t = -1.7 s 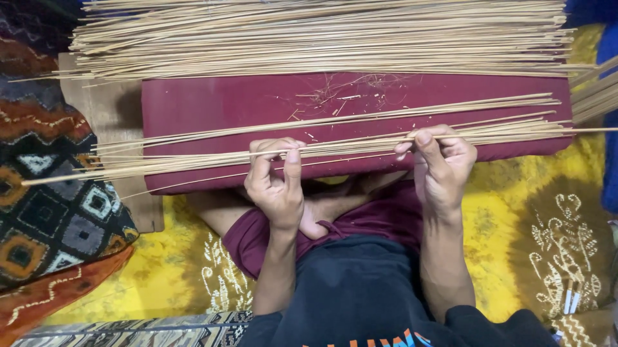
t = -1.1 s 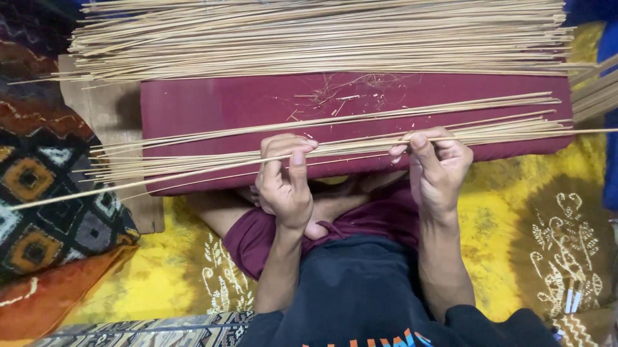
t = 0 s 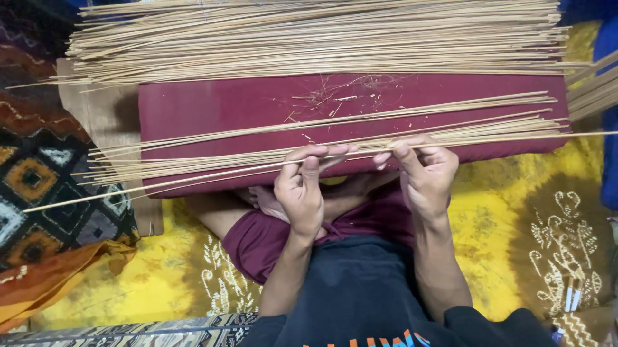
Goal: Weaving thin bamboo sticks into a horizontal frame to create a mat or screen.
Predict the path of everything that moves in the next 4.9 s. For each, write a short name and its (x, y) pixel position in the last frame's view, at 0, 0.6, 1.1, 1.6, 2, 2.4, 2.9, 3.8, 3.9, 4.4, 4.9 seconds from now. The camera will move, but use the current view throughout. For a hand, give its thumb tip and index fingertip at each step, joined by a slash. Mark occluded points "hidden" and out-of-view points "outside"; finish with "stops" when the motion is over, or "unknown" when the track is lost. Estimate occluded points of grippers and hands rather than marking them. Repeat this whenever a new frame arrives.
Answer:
long thin bamboo stick: (333, 156) (320, 157) (308, 157) (292, 159) (265, 164) (253, 172) (245, 165) (239, 165) (239, 165) (235, 160) (218, 163)
left hand: (319, 152)/(334, 147) (327, 150)/(310, 145) (320, 147)/(302, 149) (334, 149)/(309, 144) (322, 147)/(306, 150) (324, 151)/(308, 155) (315, 151)/(299, 152) (304, 148)/(289, 150) (299, 147)/(283, 150) (272, 147)/(258, 151) (271, 143)/(257, 147)
right hand: (398, 144)/(392, 147) (375, 152)/(372, 151) (369, 157)/(372, 150) (383, 149)/(377, 155) (380, 161)/(372, 152) (393, 147)/(387, 152) (381, 161)/(373, 158) (383, 153)/(380, 152) (387, 151)/(384, 150) (414, 136)/(400, 147) (359, 118)/(367, 87)

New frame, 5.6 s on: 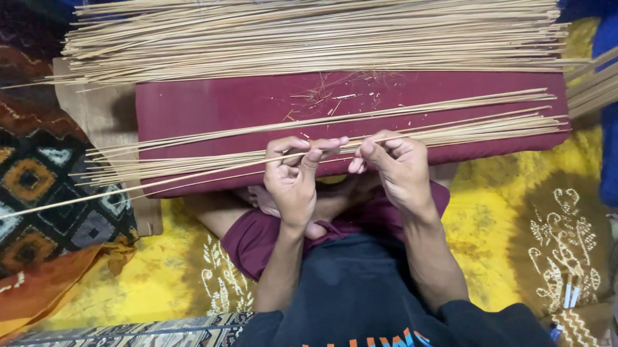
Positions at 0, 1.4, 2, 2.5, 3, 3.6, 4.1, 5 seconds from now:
long thin bamboo stick: (230, 167) (217, 166) (214, 170) (212, 176) (208, 175) stops
left hand: (324, 144)/(311, 143) (299, 146)/(291, 148) (302, 145)/(294, 147) (306, 146)/(298, 148) (300, 146)/(291, 148) (313, 149)/(297, 150) (321, 151)/(305, 158) (326, 148)/(311, 154)
right hand: (362, 143)/(358, 152) (355, 151)/(352, 152) (364, 150)/(360, 142) (364, 147)/(364, 142) (347, 151)/(345, 148) (357, 156)/(357, 156) (349, 157)/(348, 155) (356, 154)/(354, 154)

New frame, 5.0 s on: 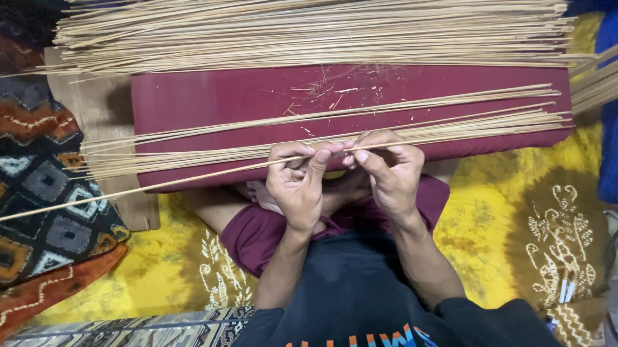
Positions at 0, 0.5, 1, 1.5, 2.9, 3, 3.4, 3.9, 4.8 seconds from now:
left hand: (328, 146)/(312, 151) (323, 145)/(308, 151) (319, 146)/(302, 149) (319, 145)/(304, 151) (322, 146)/(305, 148) (323, 146)/(306, 148) (322, 146)/(305, 148) (316, 145)/(301, 146) (325, 147)/(310, 149)

